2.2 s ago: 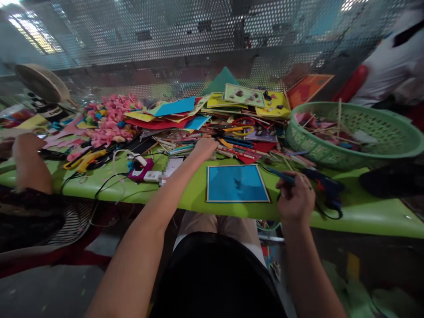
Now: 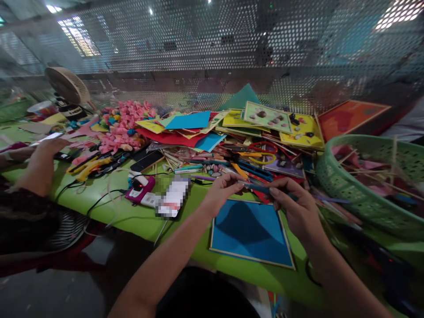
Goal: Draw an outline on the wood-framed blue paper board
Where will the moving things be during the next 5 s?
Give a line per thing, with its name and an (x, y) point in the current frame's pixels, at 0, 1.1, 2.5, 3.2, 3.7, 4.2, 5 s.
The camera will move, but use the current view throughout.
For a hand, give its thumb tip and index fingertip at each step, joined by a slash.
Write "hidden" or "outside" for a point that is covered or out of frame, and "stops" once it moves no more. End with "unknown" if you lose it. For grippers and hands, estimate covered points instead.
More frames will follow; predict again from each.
dark blue pen: (260, 188) (269, 191) hidden hidden hidden hidden hidden
purple pen: hidden hidden (264, 190) (228, 181) hidden hidden hidden
left hand: (248, 183)/(244, 183) (210, 174)/(214, 172) (251, 194)/(254, 188) (216, 175)/(221, 171) (233, 176)/(230, 168) (222, 162)/(218, 156) (259, 147)/(256, 149)
right hand: (269, 188)/(268, 190) (261, 192)/(262, 187) (269, 183)/(269, 184) (284, 179)/(284, 174) (285, 179)/(285, 175) (283, 179)/(283, 174) (279, 179)/(275, 174)

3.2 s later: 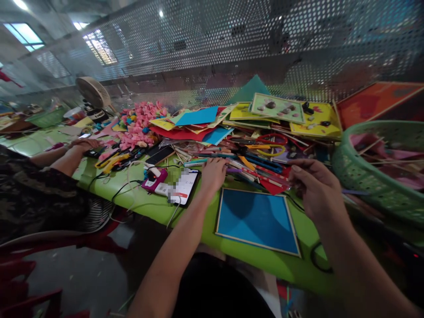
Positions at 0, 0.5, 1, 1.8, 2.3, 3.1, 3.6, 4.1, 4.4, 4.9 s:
wood-framed blue paper board: (256, 220) (256, 220) (256, 220) (256, 220) (256, 220) (256, 220) (256, 220) (256, 220) (256, 217) (266, 197)
purple pen: (235, 172) hidden hidden hidden (225, 172) stops
orange pen: hidden hidden hidden (264, 153) (309, 166) (359, 166) (337, 168) (335, 168) (323, 170) (316, 177)
left hand: (223, 167)/(228, 164) (240, 168)/(238, 160) (230, 155)/(226, 149) (264, 137)/(262, 139) (285, 171)/(279, 176) (249, 176)/(244, 186) (226, 182)/(227, 177) (228, 188)/(230, 189) (229, 185)/(231, 184) (236, 160)/(239, 162)
right hand: (289, 167)/(291, 163) (291, 168)/(292, 164) (289, 167)/(290, 164) (284, 168)/(281, 163) (293, 167)/(293, 168) (349, 151)/(333, 168) (332, 159)/(325, 164) (326, 163)/(323, 165) (311, 165)/(309, 165) (286, 175)/(294, 165)

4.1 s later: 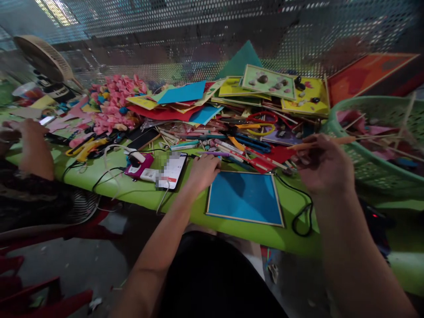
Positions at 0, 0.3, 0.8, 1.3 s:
wood-framed blue paper board: (244, 197) (245, 196) (255, 177) (260, 175)
orange pen: (321, 144) (311, 145) (303, 153) (305, 143)
left hand: (217, 170)/(219, 171) (218, 167)/(220, 167) (225, 141)/(228, 142) (233, 146)/(245, 149)
right hand: (314, 139)/(310, 141) (300, 141)/(298, 142) (274, 153)/(283, 142) (319, 145)/(300, 135)

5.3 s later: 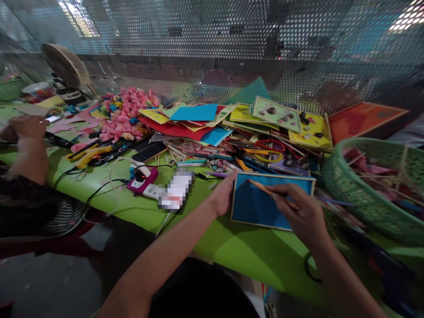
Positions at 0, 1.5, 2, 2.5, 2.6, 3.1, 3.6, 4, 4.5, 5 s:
wood-framed blue paper board: (272, 201) hidden (272, 201) (272, 201) (272, 201) (272, 202) (256, 232) stops
orange pen: (273, 194) (269, 198) (269, 197) (270, 197) (271, 197) (270, 198) (272, 195) (262, 228) (254, 225) (254, 224)
right hand: (273, 194)/(266, 190) (269, 197)/(261, 193) (268, 197)/(261, 194) (269, 197)/(262, 194) (270, 196)/(263, 193) (269, 197)/(263, 194) (278, 200)/(270, 194) (254, 226)/(257, 224) (248, 223)/(250, 223) (248, 224)/(250, 224)

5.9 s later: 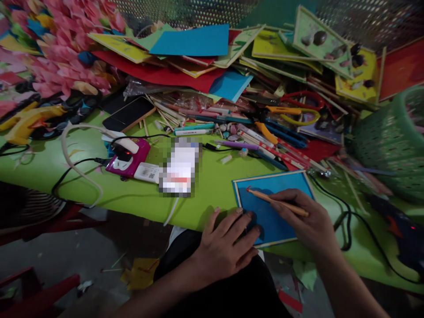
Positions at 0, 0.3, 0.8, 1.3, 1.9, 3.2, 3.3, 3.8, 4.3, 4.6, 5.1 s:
orange pen: (278, 202) (280, 202) (282, 201) (285, 201) (284, 200) (286, 202) stops
right hand: (271, 201)/(272, 199) (273, 199)/(273, 199) (276, 198)/(275, 198) (279, 198)/(278, 197) stops

